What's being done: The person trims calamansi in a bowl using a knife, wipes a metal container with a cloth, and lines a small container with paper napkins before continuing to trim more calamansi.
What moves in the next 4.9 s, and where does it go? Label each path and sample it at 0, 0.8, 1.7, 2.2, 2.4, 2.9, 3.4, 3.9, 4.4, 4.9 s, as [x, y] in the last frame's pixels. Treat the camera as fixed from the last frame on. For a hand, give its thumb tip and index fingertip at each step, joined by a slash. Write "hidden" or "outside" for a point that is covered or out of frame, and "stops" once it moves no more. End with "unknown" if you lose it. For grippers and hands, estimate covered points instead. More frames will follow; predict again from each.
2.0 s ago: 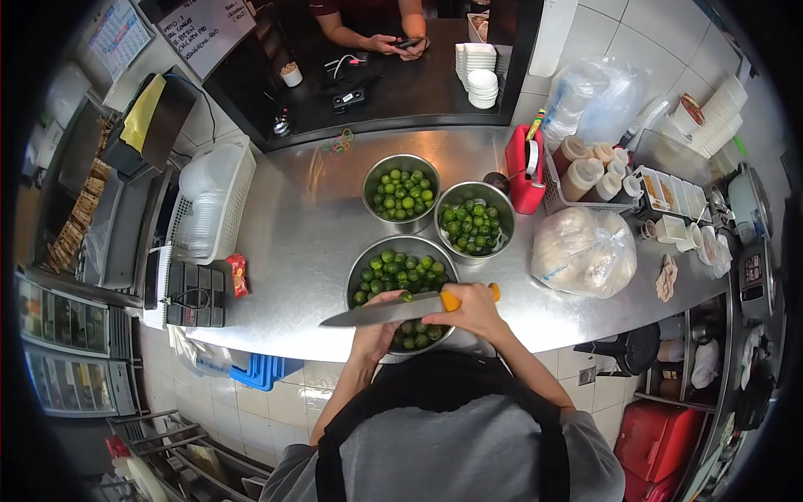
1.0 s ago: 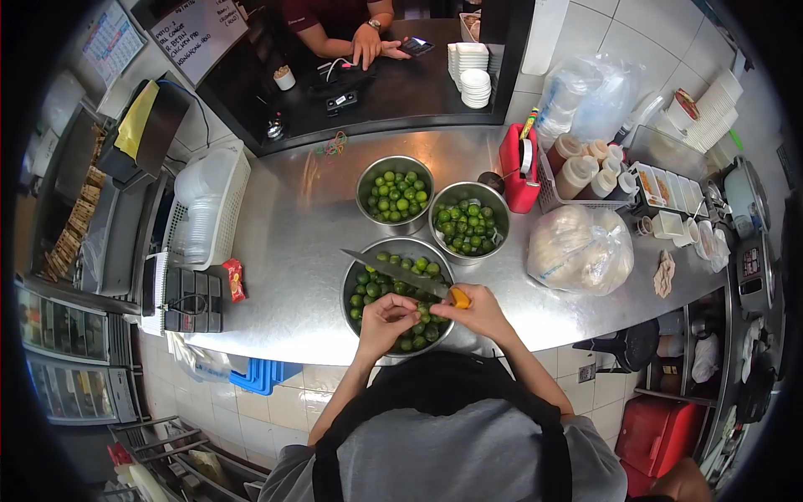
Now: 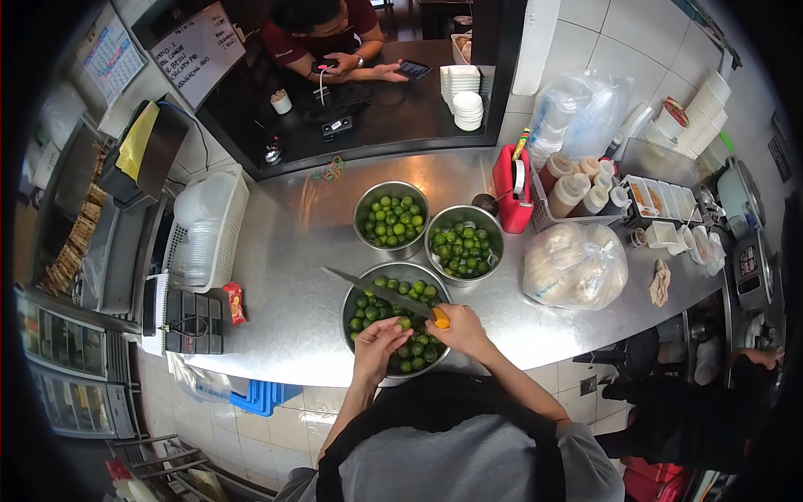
knife with orange handle: [391, 296] [403, 331] [400, 336] [425, 294] [437, 297] [395, 292] [398, 286] [403, 308] [397, 332] [400, 332]
left hand: [395, 328]/[398, 321] [381, 322]/[387, 315] [391, 326]/[397, 319] [428, 300]/[425, 282] [424, 338]/[424, 323] [405, 325]/[408, 311] [409, 329]/[405, 322] [388, 323]/[390, 313] [386, 318]/[392, 312] [393, 322]/[396, 313]
right hand: [425, 326]/[436, 318] [418, 348]/[446, 327] [415, 350]/[441, 328] [450, 321]/[454, 328] [445, 325]/[454, 332] [422, 330]/[426, 324] [422, 326]/[425, 322] [419, 328]/[440, 320] [409, 349]/[440, 329] [414, 346]/[445, 326]

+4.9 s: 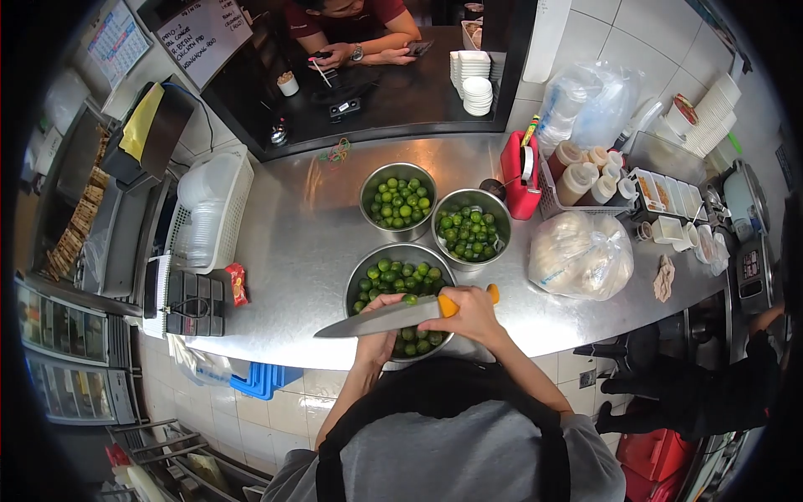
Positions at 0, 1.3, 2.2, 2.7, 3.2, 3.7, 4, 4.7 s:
knife with orange handle: [405, 314] [442, 260] [412, 259] [408, 275] [403, 293] [397, 312] [406, 311] [410, 296]
green calamansi: hidden [426, 297] [408, 306] [403, 287] [403, 290] [403, 293] [403, 292] [444, 248]
left hand: [398, 303]/[401, 295] [415, 300]/[425, 287] [402, 311]/[406, 299] [392, 303]/[398, 290] [389, 306]/[396, 291] [387, 298]/[396, 290] [389, 299]/[396, 289] [434, 264]/[434, 247]
right hand: [419, 329]/[450, 309] [443, 297]/[443, 294] [431, 301]/[437, 299] [434, 300]/[442, 309] [440, 294]/[445, 301] [412, 329]/[443, 308] [422, 326]/[449, 302] [437, 314]/[457, 310]

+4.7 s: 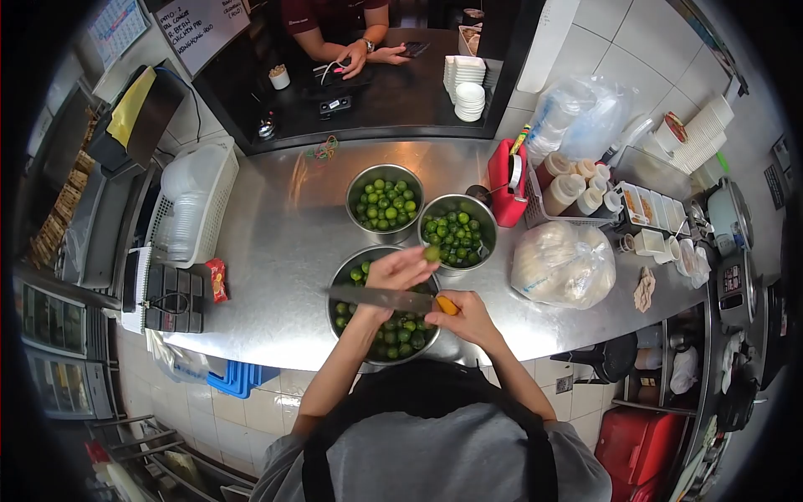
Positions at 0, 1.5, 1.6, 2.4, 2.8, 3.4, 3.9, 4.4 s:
knife with orange handle: [395, 300] [406, 271] [402, 267] [385, 316] [399, 311] [398, 296] [425, 255] [394, 272]
green calamansi: hidden [408, 313] [407, 312] [392, 300] [391, 298] hidden hidden hidden
left hand: [421, 269]/[421, 252] [405, 324]/[407, 306] [406, 324]/[406, 306] [378, 305]/[384, 296] [379, 305]/[383, 294] [426, 263]/[425, 241] [412, 288]/[409, 271] [401, 321]/[400, 301]
right hand: [422, 319]/[442, 315] [419, 316]/[421, 313] [419, 316]/[422, 311] [399, 334]/[431, 319] [409, 329]/[441, 314] [427, 319]/[447, 318] [430, 304]/[436, 303] [413, 311]/[420, 308]

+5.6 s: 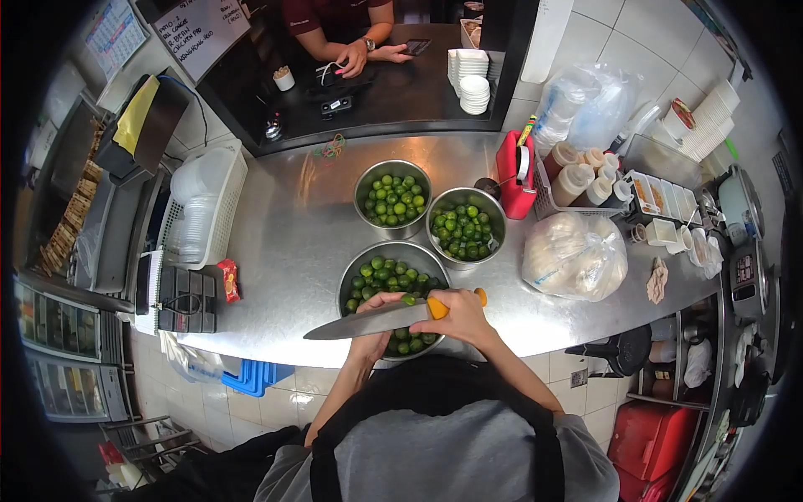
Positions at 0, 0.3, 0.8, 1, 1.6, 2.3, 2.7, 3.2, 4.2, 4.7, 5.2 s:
knife with orange handle: [397, 316] [415, 300] [419, 274] [405, 268] [399, 258] [397, 310] [403, 308] [436, 271] [397, 269] [411, 250] [415, 251]
left hand: [397, 304]/[399, 295] [395, 292]/[402, 281] [369, 268]/[372, 258] [372, 267]/[376, 255] [402, 306]/[405, 288] [388, 296]/[390, 286] [392, 300]/[395, 289] [435, 273]/[436, 253] [413, 318]/[410, 303] [408, 314]/[406, 301] [413, 320]/[408, 305]
right hand: [413, 329]/[442, 311] [431, 318]/[456, 306] [439, 306]/[437, 303] [430, 308]/[429, 303] [416, 302]/[420, 298] [410, 327]/[442, 307] [416, 324]/[446, 303] [453, 299]/[465, 304] [422, 309]/[426, 304] stops

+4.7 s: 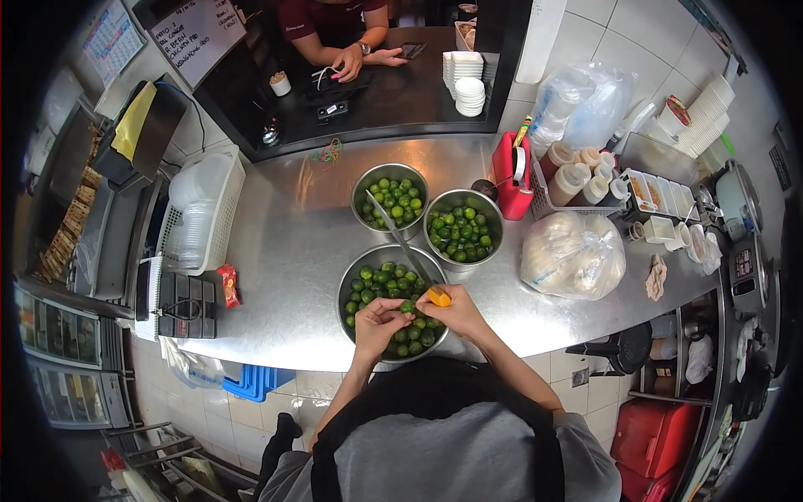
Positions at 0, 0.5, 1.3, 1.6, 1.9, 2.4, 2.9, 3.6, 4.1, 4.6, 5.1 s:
knife with orange handle: [409, 252] [413, 254] [412, 255] [386, 291] [395, 287] [394, 316] [397, 316] [419, 287] [443, 260] [424, 252] [414, 268]
green calamansi: [408, 306] [411, 311] [404, 311] [405, 311] [394, 305] [395, 296] [404, 298] [447, 246] hidden hidden hidden
left hand: [407, 317]/[404, 303] [412, 322]/[406, 307] [405, 321]/[401, 309] [403, 321]/[398, 307] [386, 310]/[391, 300] [379, 303]/[387, 294] [390, 302]/[396, 295] [438, 265]/[437, 244] [435, 327]/[438, 310] [419, 324]/[420, 302] [406, 311]/[409, 290]
right hand: [421, 307]/[423, 305] [420, 310]/[420, 309] [417, 315]/[416, 312] [419, 312]/[425, 301] [420, 311]/[432, 294] [408, 332]/[438, 313] [410, 330]/[442, 309] [439, 311]/[451, 310] [450, 312]/[452, 310] [432, 314]/[433, 311] [429, 309]/[440, 308]

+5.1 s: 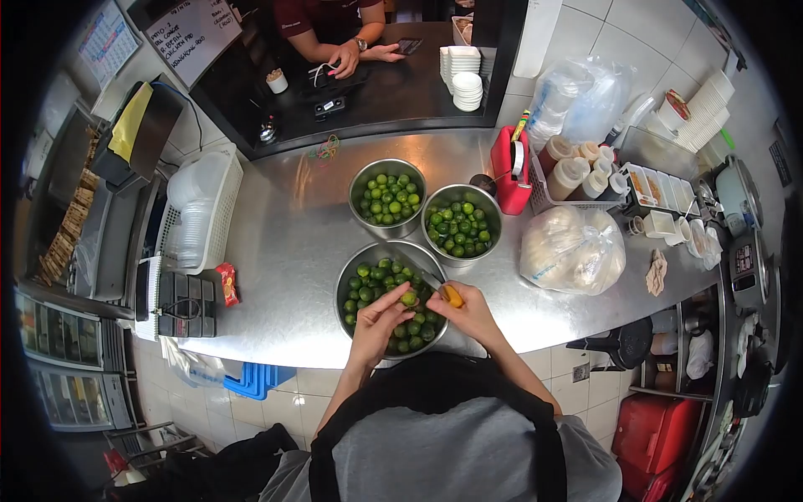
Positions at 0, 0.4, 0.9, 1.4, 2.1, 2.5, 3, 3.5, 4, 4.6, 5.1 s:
knife with orange handle: [412, 264] [401, 313] [406, 313] [412, 308] [443, 261] [409, 270] [398, 268] [417, 246] [414, 246] [407, 242] [430, 245]
green calamansi: hidden hidden hidden hidden hidden [421, 317] [413, 317] [412, 302] [407, 303] [403, 298] [408, 303]
left hand: [404, 307]/[406, 286] [389, 301]/[398, 291] [384, 302]/[393, 294] [385, 301]/[397, 296] [421, 340]/[430, 324] [419, 327]/[425, 307] [414, 325]/[416, 308] [411, 314]/[411, 292] [407, 313]/[404, 295] [404, 310]/[400, 289] [410, 315]/[403, 295]
right hand: [427, 305]/[439, 304] [419, 332]/[445, 306] [420, 332]/[451, 307] [427, 325]/[456, 301] [454, 312]/[463, 312] [432, 316]/[434, 312] [422, 314]/[425, 310] [426, 300]/[425, 297] [419, 303]/[420, 301] stops

